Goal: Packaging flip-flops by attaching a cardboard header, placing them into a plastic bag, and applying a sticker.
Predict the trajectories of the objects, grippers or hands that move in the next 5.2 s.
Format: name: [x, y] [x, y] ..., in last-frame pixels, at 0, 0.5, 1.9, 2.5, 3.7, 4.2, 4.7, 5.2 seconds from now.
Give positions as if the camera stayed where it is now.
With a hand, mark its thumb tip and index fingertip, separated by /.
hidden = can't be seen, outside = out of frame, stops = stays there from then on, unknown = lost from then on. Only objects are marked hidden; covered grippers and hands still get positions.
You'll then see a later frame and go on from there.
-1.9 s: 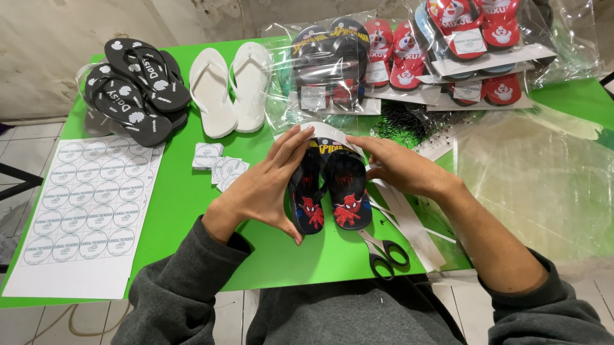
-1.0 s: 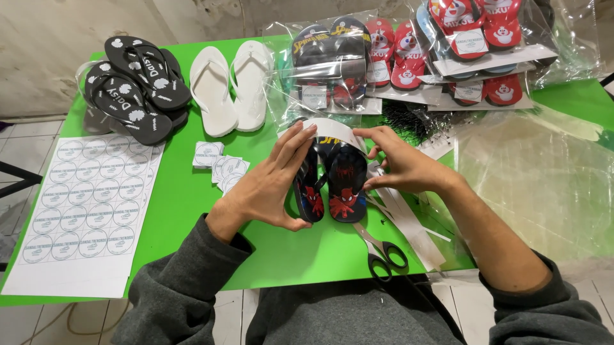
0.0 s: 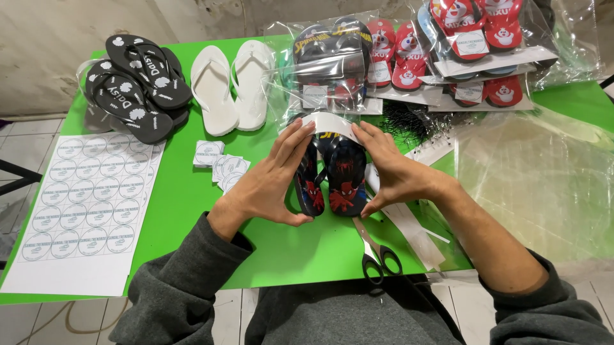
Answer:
pair of black Spider-Man flip-flops: [329, 172] [329, 157] [327, 132] [329, 131] [328, 130] [329, 124] stops
clear plastic bag with white header: [328, 125] [328, 116] [327, 107] [329, 107] [327, 108] [329, 108] [328, 115] [328, 119]
left hand: [310, 221]/[314, 134] [312, 207]/[310, 131] [316, 176]/[309, 134] [317, 178]/[310, 136] [312, 183]/[294, 123] [310, 174]/[294, 121] [304, 174]/[293, 122] [315, 174]/[307, 125]
right hand: [359, 224]/[349, 123] [362, 209]/[356, 117] [366, 175]/[365, 104] [356, 179]/[363, 106] [356, 179]/[361, 101] [358, 176]/[363, 108] [355, 172]/[362, 107] [353, 175]/[348, 125]

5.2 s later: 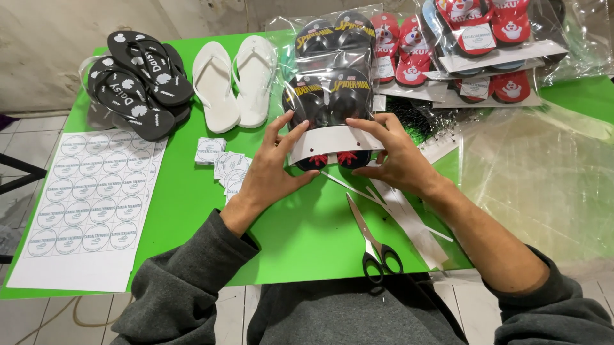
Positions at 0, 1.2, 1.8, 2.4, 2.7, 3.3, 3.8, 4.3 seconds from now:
pair of black Spider-Man flip-flops: [329, 117] [332, 109] stops
left hand: [317, 171]/[308, 121] [309, 165]/[311, 143] [308, 166]/[288, 122] [301, 161]/[296, 141] [298, 161]/[297, 149] [295, 164]/[286, 153] [305, 168]/[282, 123] [311, 168]/[291, 135]
right hand: [355, 172]/[351, 121] [362, 165]/[363, 135] [357, 160]/[362, 127] [363, 156]/[366, 132] [370, 153]/[372, 131] [367, 163]/[373, 139] [361, 163]/[361, 136] [360, 169]/[369, 143]

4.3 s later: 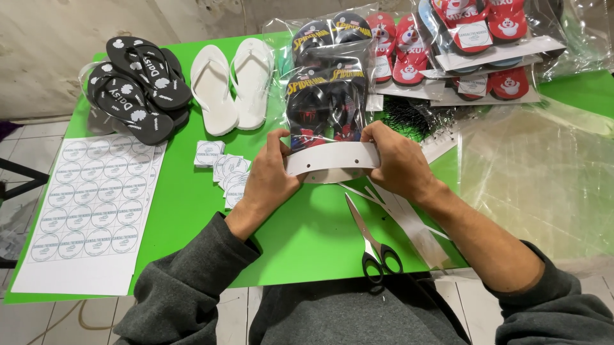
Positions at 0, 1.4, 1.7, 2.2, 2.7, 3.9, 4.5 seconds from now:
clear plastic bag with white header: [327, 120] [329, 129] stops
small white logo sticker: hidden hidden [242, 190] [242, 192] [245, 188] [326, 174] [334, 158]
left hand: [310, 169]/[288, 136] [276, 157]/[270, 155] [258, 185]/[246, 174] [256, 199]/[249, 180] [256, 180]/[254, 174] [317, 166]/[316, 161] [326, 188]/[313, 166]
right hand: [359, 169]/[367, 143] [357, 174]/[370, 150] [345, 177]/[368, 158] [349, 160]/[369, 156] [351, 156]/[371, 156] [340, 189]/[345, 184] [349, 163]/[357, 148]

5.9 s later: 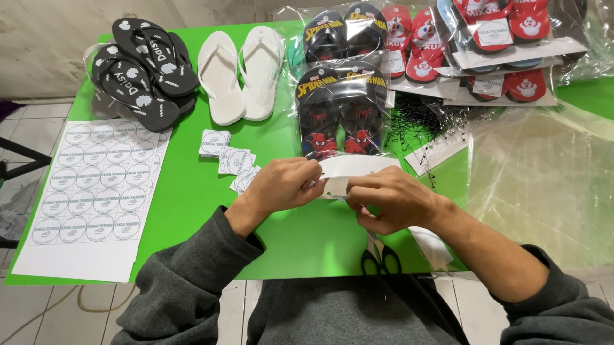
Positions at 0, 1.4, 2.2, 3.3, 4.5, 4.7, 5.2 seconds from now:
small white logo sticker: hidden hidden [328, 188] [333, 191] [324, 153] [326, 154] [320, 150]
left hand: [323, 179]/[308, 182] [325, 171]/[313, 180] [327, 169]/[316, 178] [330, 180]/[317, 188] [335, 187]/[326, 193] stops
right hand: [361, 205]/[358, 211] [333, 199]/[339, 196] [340, 188]/[338, 182] [331, 181]/[345, 178] [337, 187]/[328, 148] [338, 187]/[330, 148] [332, 194]/[321, 153]

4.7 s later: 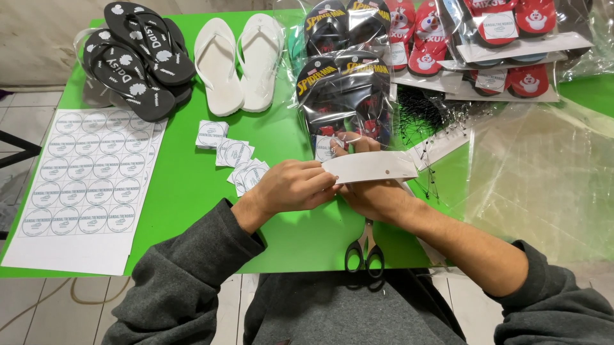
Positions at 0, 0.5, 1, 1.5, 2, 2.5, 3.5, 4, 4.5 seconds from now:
clear plastic bag with white header: [346, 116] [346, 117] [345, 117] [345, 127] [346, 127] [347, 125] [347, 105] [347, 98] [348, 113]
small white logo sticker: [327, 148] [321, 144] [320, 141] [318, 145] [319, 146] [326, 143] [328, 113] [324, 115] [314, 107]
left hand: [337, 181]/[326, 187] [337, 182]/[323, 189] [335, 178]/[323, 181] [335, 196]/[336, 178] [311, 148]/[291, 147] [309, 139]/[296, 128] [330, 166]/[314, 126] [312, 147]/[283, 111] [305, 141]/[305, 135]
right hand: [339, 181]/[331, 142] [332, 188]/[322, 146] [331, 190]/[327, 167] [361, 214]/[377, 218] [385, 139]/[398, 143] [392, 137]/[391, 122] [378, 157]/[379, 125] [375, 145]/[386, 138] [377, 131]/[394, 140]

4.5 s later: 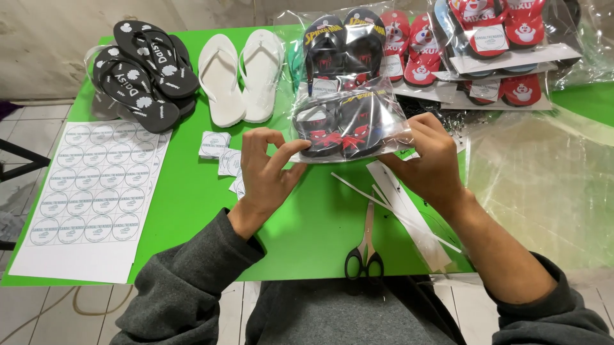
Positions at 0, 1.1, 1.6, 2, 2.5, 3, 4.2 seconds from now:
pair of black Spider-Man flip-flops: [342, 123] [329, 117] [333, 111] [340, 101] [346, 88] [340, 101] [324, 78]
clear plastic bag with white header: [345, 123] [333, 115] [334, 112] [340, 104] [346, 92] [340, 104] [327, 82]
small white logo sticker: [313, 117] [307, 125] [309, 117] [309, 86] [318, 73] [311, 91] [291, 73]
left hand: [305, 149]/[305, 144] [295, 153]/[309, 153] [291, 157]/[307, 152] [304, 147]/[278, 117] [284, 141]/[294, 128] [297, 137]/[309, 131] [296, 125]/[288, 107]
right hand: [373, 139]/[390, 147] [391, 135]/[388, 125] [386, 142]/[390, 126] [392, 136]/[399, 120] [395, 132]/[406, 116] [392, 136]/[395, 118] [384, 149]/[405, 110]

